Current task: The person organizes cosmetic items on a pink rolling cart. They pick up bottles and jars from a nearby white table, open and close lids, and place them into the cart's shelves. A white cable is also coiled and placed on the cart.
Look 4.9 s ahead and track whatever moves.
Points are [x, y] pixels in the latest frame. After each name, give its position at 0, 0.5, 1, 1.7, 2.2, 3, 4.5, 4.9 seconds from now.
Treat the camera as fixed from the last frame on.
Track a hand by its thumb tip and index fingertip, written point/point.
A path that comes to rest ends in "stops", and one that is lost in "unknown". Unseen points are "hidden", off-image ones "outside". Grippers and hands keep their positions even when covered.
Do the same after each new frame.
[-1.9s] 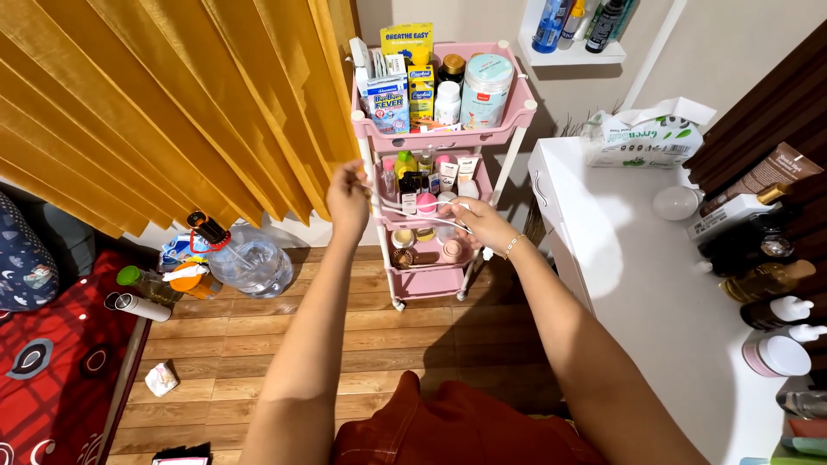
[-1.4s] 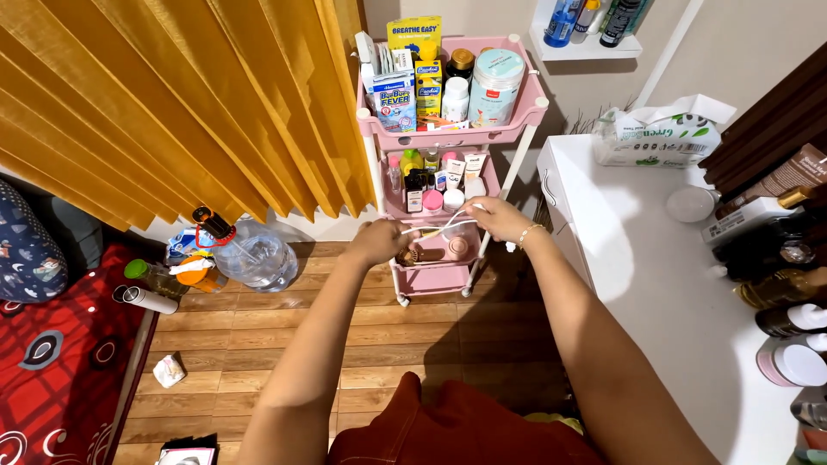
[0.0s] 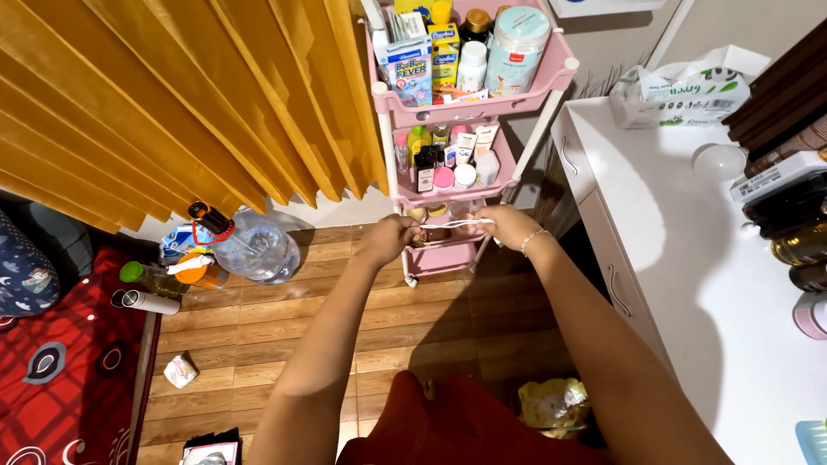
white cable: [451, 223] [462, 231] [451, 226] [445, 227] [441, 228] [431, 238] [443, 239] [440, 236]
crumpled white tissue: [498, 242] [484, 248] [475, 253] hidden hidden hidden hidden hidden
left hand: [418, 230]/[419, 234] [430, 245]/[432, 239] [442, 241]/[440, 238] [448, 224]/[452, 231] [441, 222]/[434, 223] [418, 229]/[418, 226] [426, 236]/[424, 235] [429, 229]/[430, 233]
right hand: [478, 227]/[474, 224] [495, 230]/[492, 225] [470, 227]/[470, 224] [457, 230]/[444, 224] [449, 227]/[442, 224] [438, 234]/[431, 228] [457, 218]/[459, 219] [447, 217]/[453, 218]

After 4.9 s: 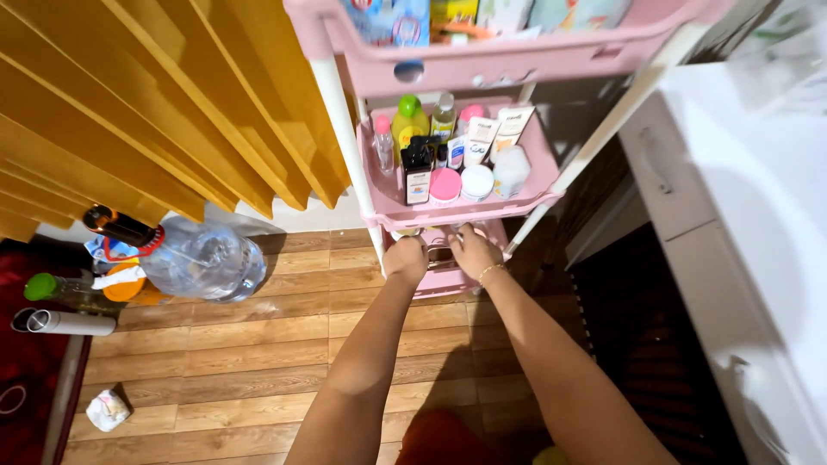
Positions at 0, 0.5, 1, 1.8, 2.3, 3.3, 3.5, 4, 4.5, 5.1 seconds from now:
white cable: [438, 252] [448, 249] [457, 252] stops
crumpled white tissue: hidden hidden [522, 221] [617, 232] [749, 228] outside outside hidden hidden outside
left hand: [424, 249]/[424, 253] [428, 240]/[429, 246] [447, 233]/[447, 234] [562, 217]/[559, 217] [676, 214]/[666, 216] outside outside outside outside outside
right hand: [450, 236]/[457, 237] [479, 236]/[485, 233] [513, 240]/[526, 223] [628, 239]/[614, 220] [755, 234]/[736, 219] outside outside outside outside outside

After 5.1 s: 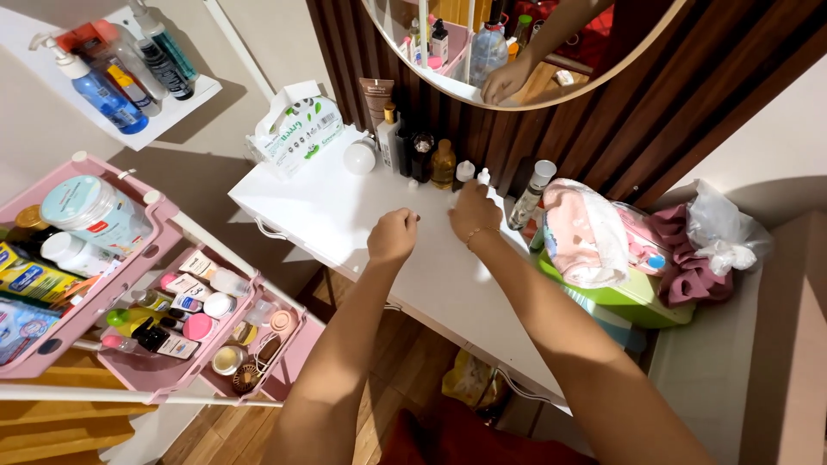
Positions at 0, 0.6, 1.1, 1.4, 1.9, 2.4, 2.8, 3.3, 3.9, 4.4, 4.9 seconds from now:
pink jar with white lid: [476, 201] [337, 239] [249, 285] [195, 322] [170, 342] [102, 376] [108, 382] [122, 386] [103, 389] [81, 391] [103, 391]
crumpled white tissue: [455, 198] [339, 224] [253, 259] [203, 305] [204, 314] [183, 358] [128, 360] [127, 349] [141, 345] [154, 362] [167, 380]
left hand: [412, 216]/[416, 222] [324, 227]/[345, 235] [245, 269]/[282, 272] [206, 290]/[243, 292] [167, 318]/[198, 319] [109, 364]/[148, 345] [123, 362]/[170, 342] [132, 362]/[171, 353] [105, 374]/[133, 366] [127, 365]/[121, 365] [103, 381]/[137, 355]
right hand: [450, 212]/[469, 194] [339, 252]/[347, 221] [260, 259]/[252, 251] [200, 308]/[193, 302] [164, 317]/[166, 311] [143, 343]/[154, 339] [114, 367]/[114, 359] [129, 346]/[109, 344] [147, 353]/[129, 353] [144, 358]/[124, 362] [155, 349]/[134, 357]

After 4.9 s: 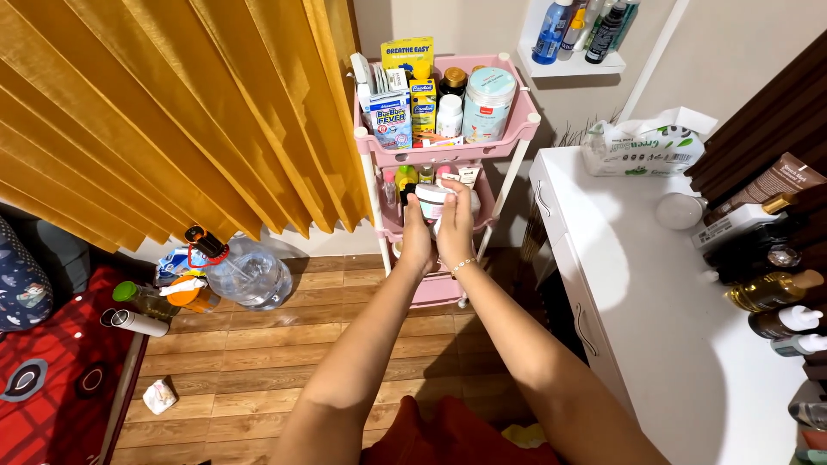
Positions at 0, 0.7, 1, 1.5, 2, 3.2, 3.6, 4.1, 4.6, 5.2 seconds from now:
pink jar with white lid: [433, 201] [444, 205] [441, 214] [443, 242] [449, 242] [419, 255] [417, 245] [432, 230] [432, 228] [430, 219]
crumpled white tissue: [439, 226] [446, 231] [454, 235] [473, 242] [450, 216] hidden hidden hidden hidden hidden
left hand: [410, 189]/[424, 191] [441, 195]/[434, 199] [445, 205]/[445, 215] [448, 233]/[451, 241] [443, 229]/[440, 247] [415, 247]/[410, 267] [413, 239]/[410, 255] [411, 245]/[412, 242] [414, 242]/[412, 231] [415, 231]/[412, 219]
right hand: [456, 202]/[437, 194] [474, 191]/[447, 187] [445, 188]/[426, 193] [424, 202]/[419, 218] [448, 226]/[439, 227] [415, 275]/[416, 241] [409, 259]/[414, 233] [427, 240]/[435, 218] [427, 237]/[434, 215] [426, 230]/[432, 205]

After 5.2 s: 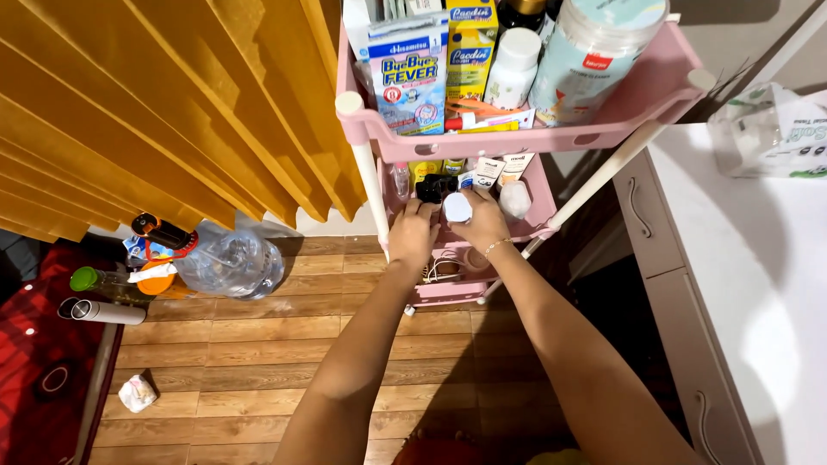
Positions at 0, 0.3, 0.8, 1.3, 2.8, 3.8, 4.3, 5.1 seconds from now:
crumpled white tissue: hidden hidden hidden hidden [615, 104] [658, 68] [650, 64] outside
left hand: [436, 228]/[433, 210] [437, 222]/[433, 206] [436, 222]/[433, 206] [437, 225]/[433, 209] [521, 169]/[521, 148] [600, 112]/[598, 88] [627, 83]/[618, 39] [621, 48]/outside
right hand: [451, 226]/[461, 190] [451, 218]/[461, 183] [451, 215]/[459, 180] [462, 209]/[475, 178] [617, 118]/[631, 87] [674, 67]/[665, 50] [664, 63]/[652, 50] outside

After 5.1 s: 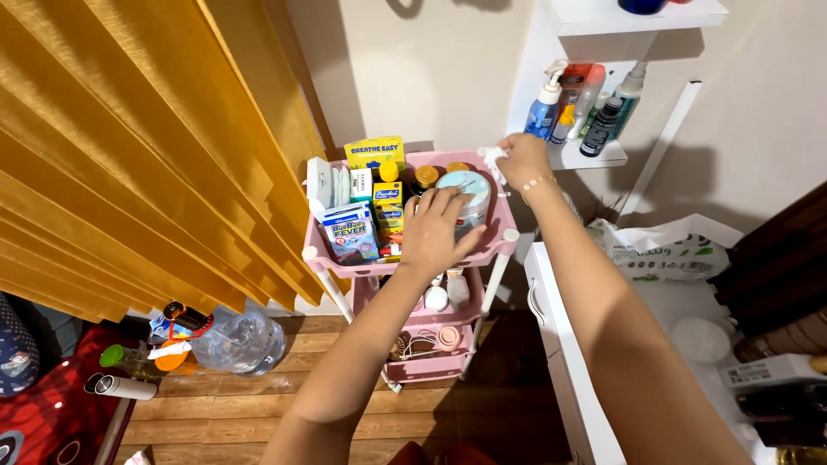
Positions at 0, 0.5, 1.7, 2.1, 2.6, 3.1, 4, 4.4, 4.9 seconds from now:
crumpled white tissue: [494, 159] [449, 155] [397, 171] [368, 168] [370, 189] [366, 171] [347, 169] [325, 187] [325, 162]
left hand: [483, 231]/[470, 199] [468, 221]/[467, 201] [335, 215]/[319, 193] [332, 211]/[309, 191] [335, 205]/[315, 194] stops
right hand: [500, 160]/[499, 151] [452, 153]/[451, 149] [398, 170]/[393, 160] [373, 168]/[367, 160] [372, 187]/[366, 182] [370, 168]/[365, 164] [351, 170]/[346, 160] [331, 183]/[321, 176] [327, 154]/[320, 151]

